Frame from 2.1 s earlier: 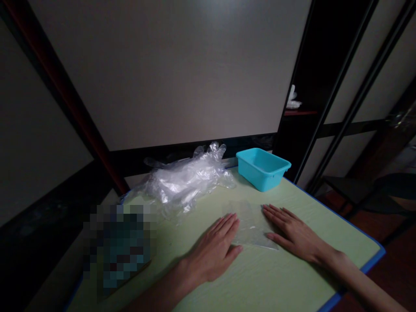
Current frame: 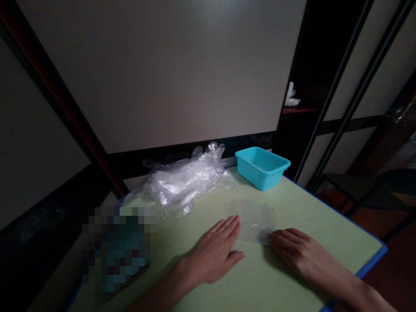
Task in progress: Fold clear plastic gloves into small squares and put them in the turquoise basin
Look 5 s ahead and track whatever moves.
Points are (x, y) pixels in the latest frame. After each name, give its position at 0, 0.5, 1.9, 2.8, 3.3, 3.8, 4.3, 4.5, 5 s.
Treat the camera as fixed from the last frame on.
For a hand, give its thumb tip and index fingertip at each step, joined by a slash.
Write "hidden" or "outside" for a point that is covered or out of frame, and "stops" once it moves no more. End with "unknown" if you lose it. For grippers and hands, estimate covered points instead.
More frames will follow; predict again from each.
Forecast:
clear plastic glove: (250, 222) (250, 221) (244, 243) (236, 239) (234, 239) (234, 232) (235, 231) (238, 230) (235, 229)
left hand: (242, 256)/(244, 225) (241, 253)/(243, 222) (227, 218)/(223, 222) (203, 210)/(197, 197) (206, 211)/(203, 203) (208, 211)/(204, 203) (229, 222)/(228, 199) (255, 233)/(242, 204) (243, 236)/(232, 207)
right hand: (277, 248)/(268, 250) (278, 241)/(268, 236) (256, 213)/(261, 219) (260, 223)/(259, 218) (260, 254)/(237, 208) (260, 253)/(241, 206) (243, 245)/(233, 206) stops

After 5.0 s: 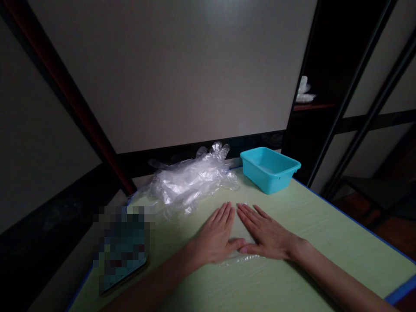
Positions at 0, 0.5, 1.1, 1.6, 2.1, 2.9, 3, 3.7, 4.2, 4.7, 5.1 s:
clear plastic glove: (237, 234) (233, 235) (226, 235) (228, 234) (233, 233) (230, 232) (230, 232) (233, 234) (233, 233) (227, 233) (227, 232)
left hand: (245, 242)/(235, 210) (240, 247)/(228, 210) (233, 244)/(220, 211) (233, 244)/(220, 211) unknown
right hand: (243, 253)/(236, 211) (245, 254)/(235, 213) (238, 249)/(227, 211) (242, 247)/(233, 210) (247, 251)/(236, 207) (245, 238)/(235, 199) (240, 248)/(228, 207) (255, 257)/(234, 210) (255, 257)/(234, 210) (249, 244)/(238, 212) (265, 264)/(251, 246)

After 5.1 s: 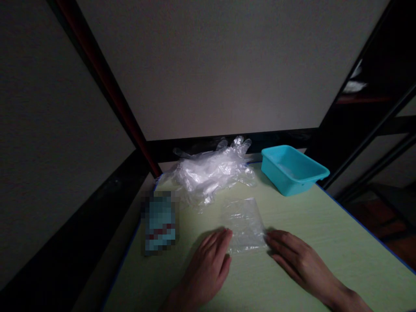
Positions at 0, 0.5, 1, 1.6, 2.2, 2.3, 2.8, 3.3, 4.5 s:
clear plastic glove: (242, 225) (238, 235) (238, 248) (238, 249) (235, 248) (236, 248) (236, 256) (235, 270) (236, 247)
left hand: (225, 258)/(234, 235) (216, 275)/(224, 245) (222, 286)/(234, 261) (227, 291)/(239, 273) (220, 281)/(232, 264) (216, 278)/(229, 258) (214, 285)/(226, 269) (220, 285)/(232, 274) (208, 257)/(212, 243)
right hand: (275, 259)/(263, 241) (274, 282)/(261, 258) (269, 293)/(260, 286) (277, 301)/(263, 286) (273, 288)/(256, 275) (273, 286)/(255, 273) (279, 292)/(255, 282) (273, 301)/(253, 295) (260, 248)/(262, 262)

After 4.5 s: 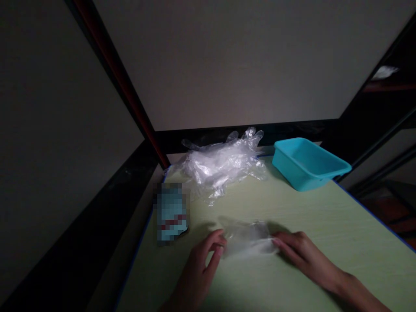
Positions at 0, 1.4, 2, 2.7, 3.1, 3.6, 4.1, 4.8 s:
left hand: (221, 249)/(224, 235) (227, 217)/(229, 221) (224, 221)/(225, 225) (223, 224)/(225, 227) (225, 222)/(227, 225) (268, 249)/(265, 222) (279, 270)/(260, 222) (266, 262)/(252, 223)
right hand: (274, 242)/(276, 256) (269, 229)/(266, 217) (268, 228)/(266, 218) (268, 229)/(267, 219) (270, 235)/(264, 225) (265, 247)/(255, 221) unknown

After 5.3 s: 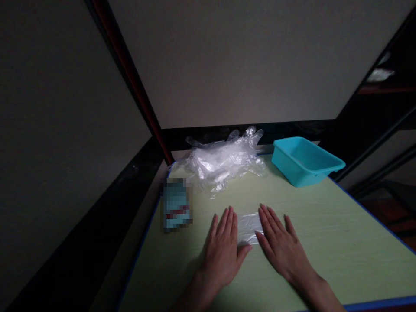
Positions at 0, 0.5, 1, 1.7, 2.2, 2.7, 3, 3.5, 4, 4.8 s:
clear plastic glove: (248, 230) (252, 230) (251, 230) (248, 229) (245, 230) (249, 236) (248, 245) (249, 242) (249, 242) (246, 240)
left hand: (251, 245)/(239, 215) (257, 246)/(246, 212) (278, 254)/(256, 219) (250, 249)/(239, 219) (241, 249)/(236, 217) (226, 241)/(226, 215) (235, 252)/(234, 224) (245, 273)/(252, 249) (245, 274)/(252, 249) (253, 284)/(250, 248)
right hand: (259, 234)/(259, 210) (260, 233)/(260, 211) (262, 234)/(260, 213) (259, 235)/(260, 210) (262, 220)/(254, 202) (269, 230)/(261, 212) (270, 257)/(264, 236) unknown

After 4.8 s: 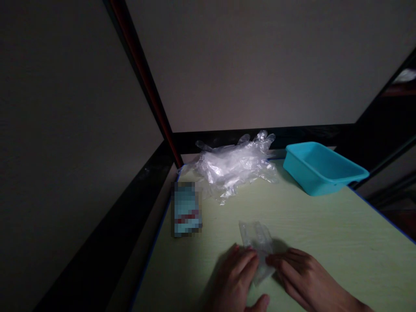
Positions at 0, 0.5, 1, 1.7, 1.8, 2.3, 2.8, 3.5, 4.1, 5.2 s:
clear plastic glove: (259, 250) (261, 244) (260, 242) (257, 240) (258, 240) (255, 238) (254, 238) (255, 239) hidden (258, 236)
left hand: (268, 301)/(263, 260) (253, 259)/(265, 261) (249, 247)/(255, 256) (245, 247)/(240, 223) (245, 248)/(238, 221) (244, 248)/(238, 220) (243, 247)/(238, 217) (242, 248)/(238, 218) (273, 275)/(257, 231) (279, 272)/(256, 229)
right hand: (281, 271)/(275, 277) (276, 265)/(273, 263) (268, 244)/(273, 255) (266, 235)/(268, 244) (266, 235)/(267, 243) (263, 230)/(265, 237) (266, 239)/(259, 232) (251, 261)/(243, 232) (257, 255)/(246, 229) (260, 253)/(254, 225)

